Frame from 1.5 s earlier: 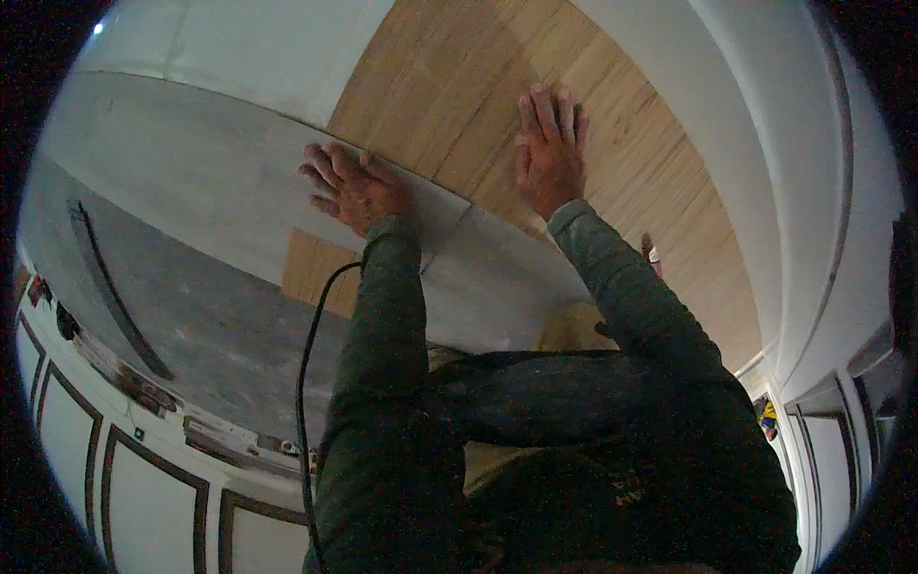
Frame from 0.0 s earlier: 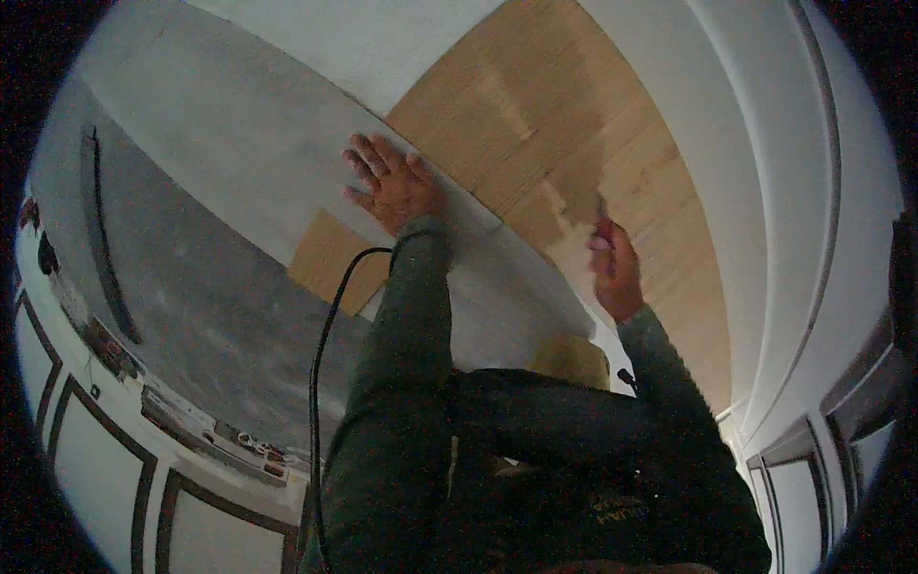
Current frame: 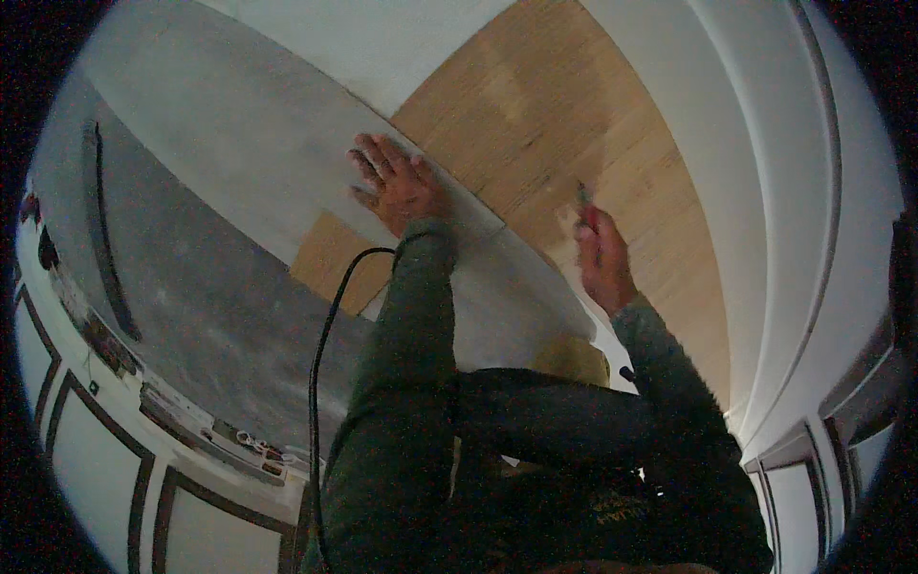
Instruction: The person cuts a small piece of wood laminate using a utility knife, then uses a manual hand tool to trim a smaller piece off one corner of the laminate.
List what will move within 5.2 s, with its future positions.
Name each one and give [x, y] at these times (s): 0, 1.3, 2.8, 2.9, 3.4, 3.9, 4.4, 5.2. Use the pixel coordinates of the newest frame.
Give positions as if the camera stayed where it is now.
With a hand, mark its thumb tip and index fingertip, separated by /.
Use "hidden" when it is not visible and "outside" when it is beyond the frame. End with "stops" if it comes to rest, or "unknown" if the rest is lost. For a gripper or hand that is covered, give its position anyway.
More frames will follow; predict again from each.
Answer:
red utility knife: [587, 212] [434, 148] [416, 164] [417, 160] [426, 154] [427, 162] [459, 188] [482, 207]
right hand: [583, 232]/[584, 213] [440, 158]/[456, 165] [417, 170]/[438, 192] [417, 168]/[438, 190] [419, 167]/[441, 189] [428, 172]/[450, 190] [455, 197]/[471, 213] [470, 219]/[488, 230]

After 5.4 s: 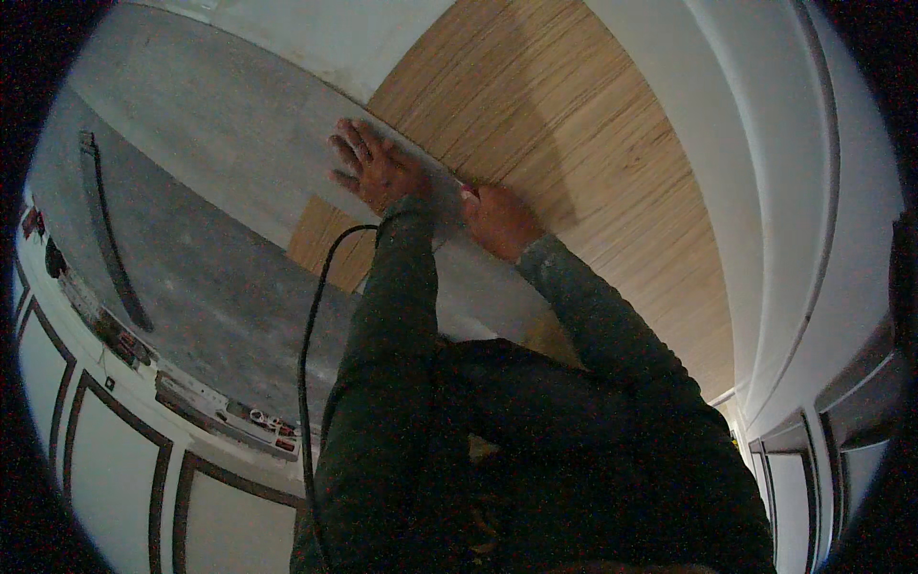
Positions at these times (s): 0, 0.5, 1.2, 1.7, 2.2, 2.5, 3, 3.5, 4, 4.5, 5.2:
red utility knife: [466, 187] [473, 189] [554, 243] [613, 212] [645, 221] stops
wood laminate plank: [422, 100] [422, 100] [422, 100] [422, 100] [377, 176] [374, 187] [379, 180] [365, 172] [391, 340] [456, 524] outside
right hand: [460, 195]/[476, 205] [466, 198]/[484, 211] [546, 252]/[550, 239] [608, 228]/[622, 217] [547, 144]/[557, 108] [525, 141]/[535, 104] [525, 142]/[533, 102] [531, 136]/[536, 95] [622, 123]/[610, 93] [748, 409]/[759, 349] outside

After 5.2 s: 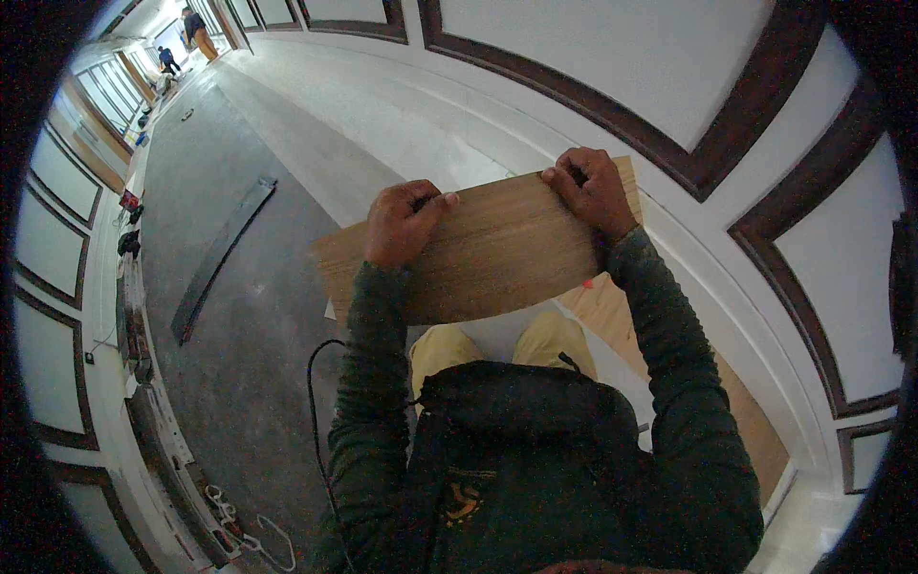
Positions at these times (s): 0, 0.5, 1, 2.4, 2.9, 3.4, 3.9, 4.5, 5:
wood laminate plank: [491, 250] [492, 248] [500, 250] [522, 251] [475, 240] [468, 238] [481, 206] [485, 205] [489, 207]
left hand: [449, 198]/[437, 210] [453, 193]/[444, 210] [457, 187]/[449, 209] [432, 265]/[424, 272] [426, 272]/[420, 273] [452, 272]/[457, 276] [447, 237]/[447, 239] [451, 233]/[451, 239] [458, 237]/[447, 252]
right hand: [543, 175]/[564, 177] [546, 172]/[556, 182] [550, 172]/[555, 187] [514, 233]/[536, 235] [480, 241]/[498, 238] [469, 233]/[473, 219] [525, 261]/[534, 243] [520, 265]/[531, 249] [519, 267]/[530, 249]

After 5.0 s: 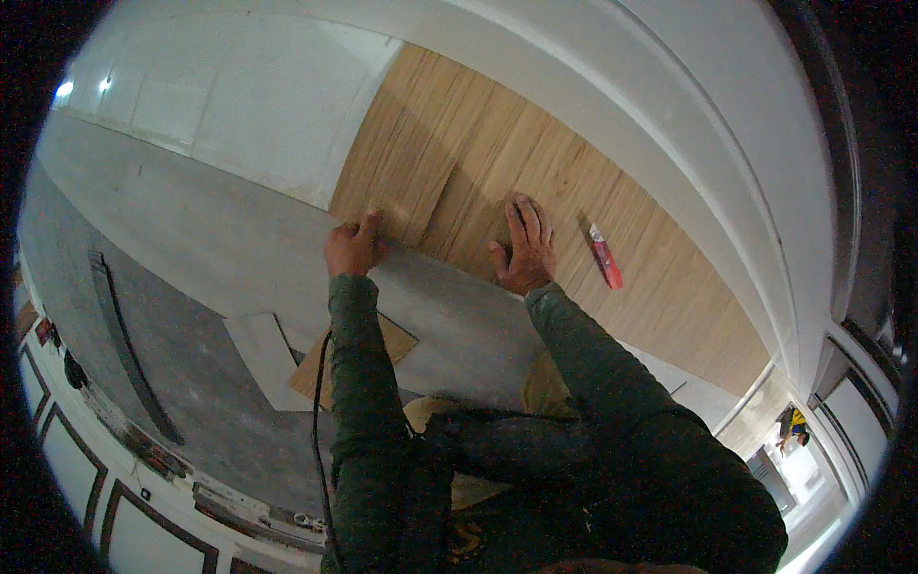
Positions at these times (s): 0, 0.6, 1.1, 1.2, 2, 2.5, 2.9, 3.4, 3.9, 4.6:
wood laminate offcut: [330, 362] [330, 362] [330, 362] [330, 362] [330, 362] [359, 346] [353, 329] [357, 333] [340, 375] outside
left hand: [370, 214]/[363, 237] [411, 201]/[369, 142] [404, 203]/[368, 146] [404, 202]/[370, 147] [409, 219]/[387, 175] [406, 317]/[375, 297] [345, 366]/[319, 387] [355, 357]/[340, 365] [322, 385]/[319, 379] [317, 526]/[311, 519]
right hand: [496, 245]/[511, 206] [498, 242]/[511, 203] [498, 241]/[511, 203] [499, 241]/[511, 203] [496, 244]/[508, 207] [518, 234]/[529, 199] [591, 323]/[592, 305] [612, 333]/[612, 320] [578, 349]/[577, 335] [474, 458]/[471, 439]

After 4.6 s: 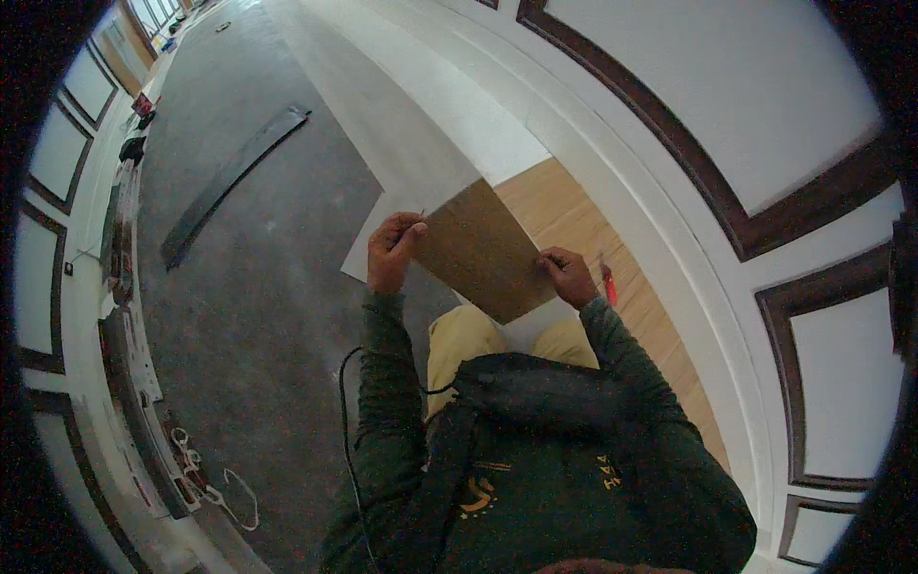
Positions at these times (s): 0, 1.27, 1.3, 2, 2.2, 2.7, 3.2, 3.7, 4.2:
wood laminate offcut: [485, 251] [606, 278] [606, 278] [599, 271] [598, 266] [597, 265] [566, 265] [510, 214] [502, 205]
left hand: [420, 227]/[420, 222] [525, 303]/[522, 273] [526, 304]/[523, 274] [490, 298]/[480, 276] [474, 294]/[468, 276] [485, 301]/[481, 284] [476, 256]/[481, 251] [442, 215]/[451, 219] [438, 230]/[442, 231]
right hand: [538, 262]/[537, 261] [611, 235]/[604, 225] [611, 235]/[604, 224] [648, 285]/[640, 274] [655, 283]/[649, 271] [637, 289]/[630, 282] [584, 271]/[583, 262] [543, 237]/[543, 239] [537, 219]/[538, 220]

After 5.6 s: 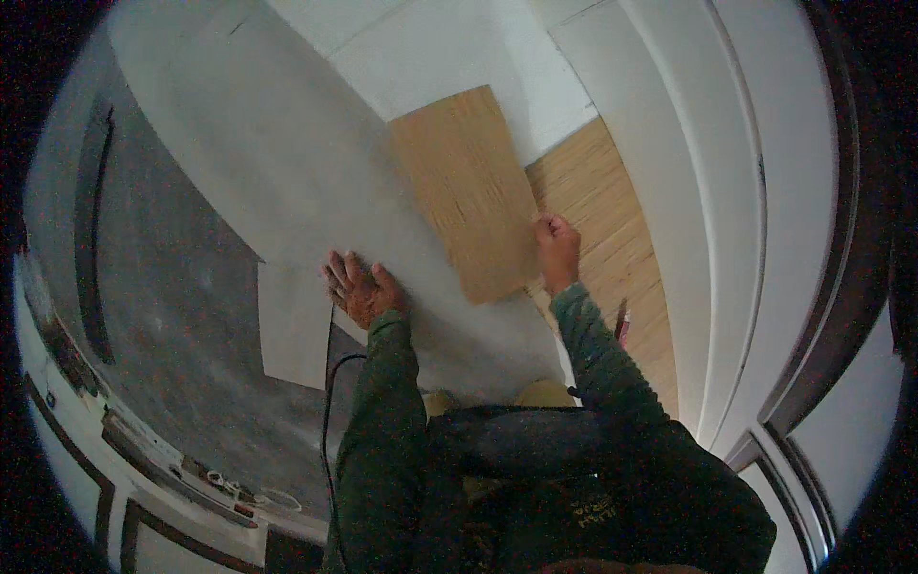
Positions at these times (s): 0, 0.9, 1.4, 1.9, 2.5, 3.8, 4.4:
wood laminate offcut: [469, 191] [504, 134] [496, 123] [501, 126] [498, 136] [498, 143] [499, 135]
left hand: [376, 265]/[350, 252] [384, 250]/[356, 236] [375, 249]/[346, 235] [387, 247]/[356, 236] unknown
right hand: [535, 218]/[529, 221] [513, 179]/[506, 180] [497, 167]/[495, 169] [507, 171]/[499, 174] [501, 180]/[492, 184] [511, 187]/[539, 155] [511, 175]/[534, 146]

